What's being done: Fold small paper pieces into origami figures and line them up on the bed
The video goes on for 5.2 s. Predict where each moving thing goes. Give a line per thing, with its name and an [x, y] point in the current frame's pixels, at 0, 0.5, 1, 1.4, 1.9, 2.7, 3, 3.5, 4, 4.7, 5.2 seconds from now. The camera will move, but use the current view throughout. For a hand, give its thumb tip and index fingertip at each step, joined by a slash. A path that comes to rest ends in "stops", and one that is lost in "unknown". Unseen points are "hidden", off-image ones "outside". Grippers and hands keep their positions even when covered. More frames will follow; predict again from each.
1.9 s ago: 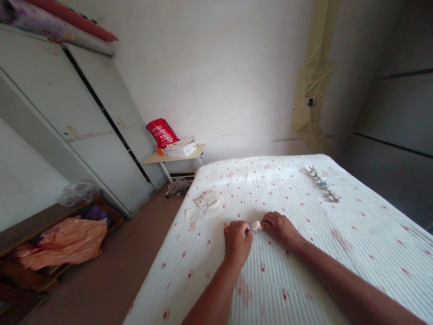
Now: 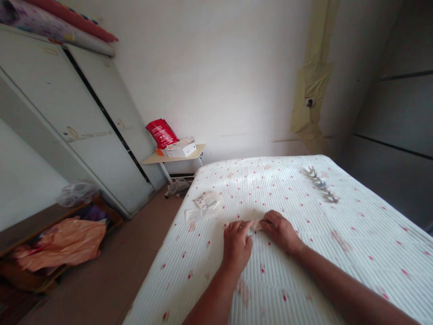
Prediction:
small printed origami paper: [255, 227] [256, 227] [255, 227] [256, 230] [256, 221] [253, 234] stops
left hand: [248, 237]/[254, 221] [251, 229]/[249, 216] [248, 227]/[242, 214] [249, 230]/[244, 216] [250, 233]/[245, 218] [241, 234]/[248, 235] [243, 243]/[251, 241] [247, 248]/[249, 254] [245, 237]/[244, 243] [244, 235]/[241, 239] [244, 236]/[243, 235]
right hand: [263, 221]/[264, 227] [262, 221]/[263, 226] [260, 229]/[264, 229] [261, 226]/[261, 224] [261, 224]/[266, 225] [268, 241]/[258, 228] [261, 241]/[257, 241] [261, 243]/[257, 245] [259, 230]/[261, 238] [258, 228]/[260, 232] [260, 228]/[263, 228]

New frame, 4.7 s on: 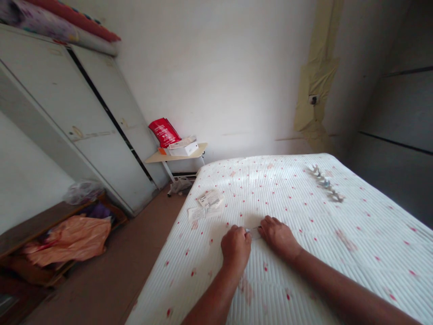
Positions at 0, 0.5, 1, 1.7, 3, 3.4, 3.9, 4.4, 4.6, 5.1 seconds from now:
small printed origami paper: [254, 232] [255, 233] [257, 231] [256, 232] [261, 226] [263, 226] stops
left hand: [247, 234]/[244, 237] [247, 235]/[246, 234] [249, 235]/[250, 234] [249, 235]/[250, 234] [261, 230]/[261, 224] [262, 228]/[261, 224] [259, 228]/[260, 223] [257, 229]/[261, 223] [257, 229]/[260, 223] [258, 230]/[259, 219]
right hand: [261, 227]/[263, 231] [263, 227]/[266, 227] [268, 223]/[268, 225] [263, 228]/[265, 224] [270, 228]/[274, 225] [271, 228]/[274, 225] [279, 227]/[275, 222] [279, 226]/[275, 220] [275, 229]/[273, 221] [276, 230]/[271, 222]

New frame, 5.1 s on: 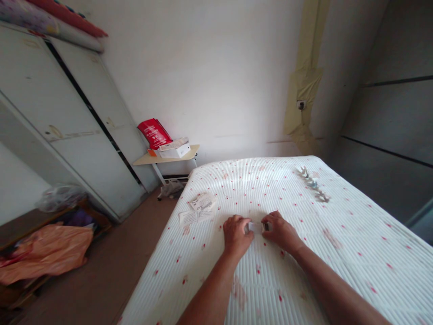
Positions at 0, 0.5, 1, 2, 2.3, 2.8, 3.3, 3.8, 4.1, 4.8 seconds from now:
left hand: [251, 233]/[251, 221] [251, 229]/[252, 223] [250, 227]/[244, 236] [250, 230]/[248, 235] [250, 231]/[245, 223] [251, 232]/[245, 222] [250, 231]/[248, 224] [248, 232]/[251, 225] [242, 233]/[247, 222] [249, 235]/[249, 222]
right hand: [268, 232]/[263, 224] [265, 229]/[265, 229] [260, 228]/[268, 232] [266, 230]/[266, 232] [266, 229]/[266, 226] [263, 230]/[264, 219] [265, 224]/[259, 223] [262, 229]/[261, 232] [264, 229]/[259, 226] [265, 230]/[258, 227]

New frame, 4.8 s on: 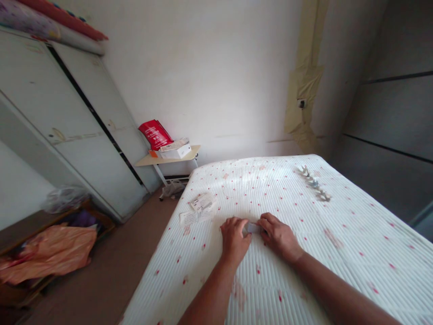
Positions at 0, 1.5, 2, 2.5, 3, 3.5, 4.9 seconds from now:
left hand: [249, 235]/[249, 222] [247, 233]/[254, 228] [247, 239]/[259, 233] [251, 235]/[258, 234] [248, 227]/[248, 230] [249, 226]/[247, 227] [249, 225]/[248, 224]
right hand: [266, 230]/[258, 227] [263, 230]/[256, 226] [265, 242]/[261, 233] [265, 239]/[260, 239] [263, 223]/[265, 227] [265, 223]/[268, 226] [263, 222]/[264, 225]

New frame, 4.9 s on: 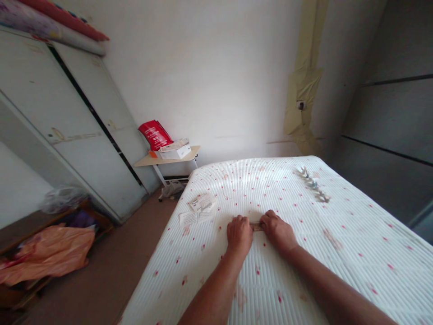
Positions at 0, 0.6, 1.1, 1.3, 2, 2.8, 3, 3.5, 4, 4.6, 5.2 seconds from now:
right hand: [263, 222]/[263, 226] [256, 226]/[263, 225] [260, 224]/[263, 224] [264, 224]/[263, 223] [259, 225]/[263, 224] [269, 223]/[262, 224] [265, 222]/[263, 224] [266, 219]/[266, 221] [254, 224]/[265, 222] [260, 227]/[266, 224] [265, 227]/[265, 222]

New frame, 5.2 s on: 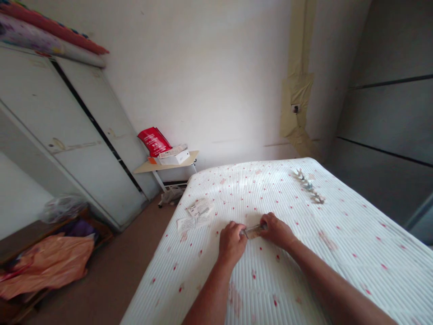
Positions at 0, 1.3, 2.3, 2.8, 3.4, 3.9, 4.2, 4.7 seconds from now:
left hand: [243, 235]/[246, 229] [248, 238]/[250, 227] [248, 238]/[250, 226] [248, 239]/[250, 225] [248, 237]/[250, 227] [248, 234]/[252, 234] [250, 236]/[253, 237] [249, 235]/[252, 239]
right hand: [262, 230]/[262, 226] [269, 234]/[265, 229] [267, 234]/[262, 233] [268, 238]/[264, 238] [265, 231]/[266, 233] [266, 233]/[263, 235] [264, 231]/[264, 234] [263, 236]/[260, 235]

